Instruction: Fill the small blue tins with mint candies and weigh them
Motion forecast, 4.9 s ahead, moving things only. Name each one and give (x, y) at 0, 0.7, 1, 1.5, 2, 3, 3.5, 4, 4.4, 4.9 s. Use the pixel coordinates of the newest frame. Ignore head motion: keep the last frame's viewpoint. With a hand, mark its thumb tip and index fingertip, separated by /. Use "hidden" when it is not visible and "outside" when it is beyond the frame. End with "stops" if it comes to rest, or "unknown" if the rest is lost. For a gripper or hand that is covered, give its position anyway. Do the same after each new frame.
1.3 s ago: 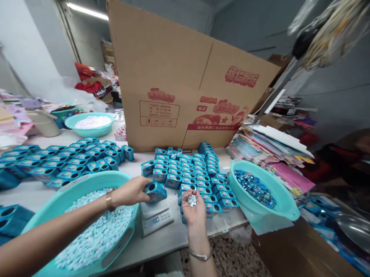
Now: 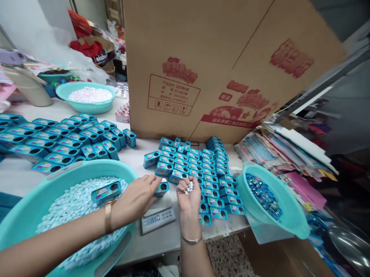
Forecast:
small blue tin: (161, 188) (171, 185) (172, 187) (173, 188) (157, 149) (154, 148) stops
small blue tin: (129, 137) (129, 137) (129, 137) (129, 137) (129, 137) (133, 137) (162, 188) (157, 190) (157, 190) hidden
handful of mint candies: (189, 187) (186, 192) (187, 194) (186, 193) (197, 197) (197, 194) (202, 203) (205, 200) (190, 185) (182, 184)
left hand: (155, 196)/(162, 183) (164, 193)/(173, 189) (166, 193)/(174, 188) (165, 193)/(173, 189) (160, 157)/(158, 147) (134, 136)/(133, 132) (162, 192)/(159, 187) (115, 188)/(101, 157) (134, 201)/(133, 175) (172, 187)/(176, 185)
right hand: (194, 176)/(192, 180) (192, 184)/(192, 186) (193, 185)/(193, 186) (192, 185)/(194, 186) (201, 187)/(202, 189) (200, 184)/(200, 186) (206, 192)/(206, 194) (209, 189)/(209, 192) (195, 174)/(193, 176) (188, 174)/(187, 175)

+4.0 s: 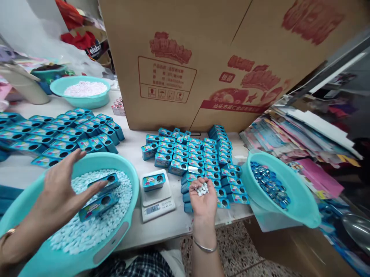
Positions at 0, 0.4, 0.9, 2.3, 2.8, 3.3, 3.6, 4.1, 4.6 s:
small blue tin: (154, 182) (154, 182) hidden (144, 128) (150, 133) stops
small blue tin: (104, 183) (104, 183) (104, 183) (104, 183) (97, 187) (123, 165) (158, 181) (155, 179) (155, 179)
handful of mint candies: (202, 189) (186, 175) (177, 174) (197, 183) (186, 180) (195, 191) (200, 191) (192, 179) (188, 176)
left hand: (103, 179)/(86, 148) (127, 192)/(125, 166) (165, 177)/(169, 175) (146, 128)/(145, 123) (109, 176)/(110, 161) (123, 170)/(121, 164) (160, 185)/(157, 180) (96, 188)/(96, 161) (132, 194)/(134, 166)
right hand: (208, 179)/(207, 181) (192, 164)/(190, 166) (184, 164)/(183, 165) (198, 176)/(201, 174) (189, 172)/(191, 171) (200, 182)/(202, 184) (206, 181)/(206, 183) (198, 171)/(196, 171) (193, 166)/(191, 167)

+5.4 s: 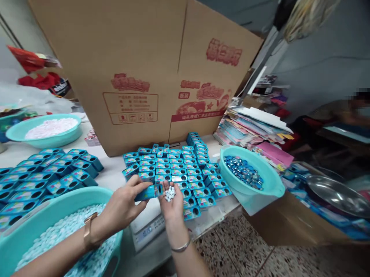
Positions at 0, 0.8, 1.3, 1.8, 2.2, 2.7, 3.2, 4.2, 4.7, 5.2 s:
small blue tin: (149, 192) (149, 194) (135, 202) (135, 202) (135, 202) (135, 202) (123, 185) (108, 164) (119, 172) (119, 172)
small blue tin: (79, 252) (79, 252) (79, 252) (79, 252) (79, 252) (79, 252) (79, 252) (79, 252) (72, 261) (114, 202)
handful of mint candies: (169, 193) (169, 189) (185, 191) (181, 190) (181, 190) (170, 195) (173, 198) (183, 191) (180, 191) (181, 196)
left hand: (146, 198)/(153, 188) (143, 201)/(146, 189) (113, 200)/(89, 172) (90, 216)/(77, 195) (124, 215)/(122, 190) (166, 201)/(167, 206) (166, 199)/(166, 200) (106, 163)/(107, 161) (91, 237)/(95, 202) (113, 211)/(113, 200)
right hand: (174, 183)/(172, 184) (174, 180)/(173, 181) (188, 181)/(188, 182) (184, 180)/(183, 180) (184, 179)/(183, 180) (173, 185)/(172, 186) (175, 186)/(175, 189) (183, 186)/(186, 182) (181, 185)/(183, 182) (183, 186)/(184, 186)

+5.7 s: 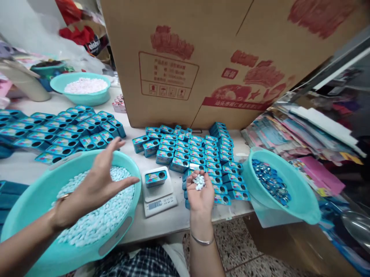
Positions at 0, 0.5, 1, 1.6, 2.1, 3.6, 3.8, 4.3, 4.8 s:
small blue tin: (156, 178) (156, 178) (156, 178) (155, 178) (155, 179) (173, 169) (170, 170) (170, 170) (158, 179)
handful of mint candies: (199, 182) (182, 169) (173, 167) (184, 168) (216, 182) (183, 175) (182, 178) (185, 179) (200, 181)
left hand: (137, 179)/(122, 141) (129, 191)/(125, 161) (154, 189)/(156, 163) (159, 186)/(160, 163) (118, 188)/(119, 167) (166, 174)/(174, 168) (165, 174)/(173, 168) (167, 175)/(171, 165) (155, 190)/(152, 162)
right hand: (205, 174)/(203, 174) (186, 158)/(184, 160) (179, 155)/(176, 157) (185, 156)/(186, 160) (218, 172)/(220, 175) (188, 169)/(188, 170) (188, 169)/(188, 170) (191, 171)/(191, 172) (206, 173)/(206, 175)

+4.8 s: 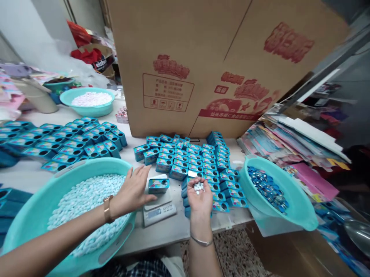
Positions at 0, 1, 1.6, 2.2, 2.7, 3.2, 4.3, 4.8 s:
small blue tin: (158, 185) (158, 180) (139, 148) stops
small blue tin: hidden hidden hidden (110, 151) (113, 149) (117, 151) (155, 187) (155, 187)
handful of mint candies: (198, 187) (204, 186) (209, 191) (203, 189) (201, 189) (199, 189) (202, 196) (187, 181)
left hand: (156, 196)/(153, 169) (154, 183)/(158, 176) (133, 154)/(135, 140) (100, 156)/(118, 146) (112, 158)/(116, 147) (125, 146)/(122, 140) (143, 183)/(134, 150) (103, 203)/(103, 179)
right hand: (203, 179)/(203, 181) (208, 178)/(210, 180) (211, 185)/(215, 184) (204, 184)/(209, 181) (202, 183)/(207, 181) (200, 183)/(204, 182) (206, 185)/(205, 188) (190, 171)/(189, 175)

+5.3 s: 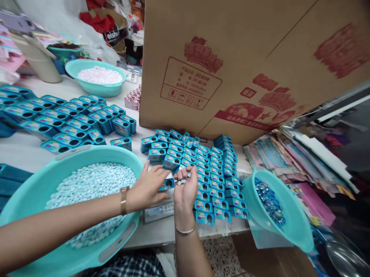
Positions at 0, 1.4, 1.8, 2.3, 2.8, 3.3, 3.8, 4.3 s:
small blue tin: (166, 184) (164, 185) (170, 185) (158, 158) (154, 159) stops
small blue tin: (121, 143) (121, 143) (121, 143) (121, 143) (121, 142) (166, 171) (164, 184) (164, 184)
handful of mint candies: (184, 178) (207, 191) (212, 191) (209, 190) (208, 191) (211, 192) (207, 193) (199, 179)
left hand: (168, 194)/(172, 175) (156, 187)/(161, 186) (172, 184)/(175, 182) (157, 165)/(160, 160) (136, 137)/(131, 133) (167, 176)/(163, 170) (137, 176)/(133, 146) (132, 189)/(134, 166)
right hand: (195, 166)/(189, 171) (211, 181)/(211, 185) (216, 182)/(215, 187) (211, 180)/(211, 184) (211, 181)/(212, 185) (215, 184)/(212, 187) (216, 185)/(213, 187) (204, 171)/(201, 174)

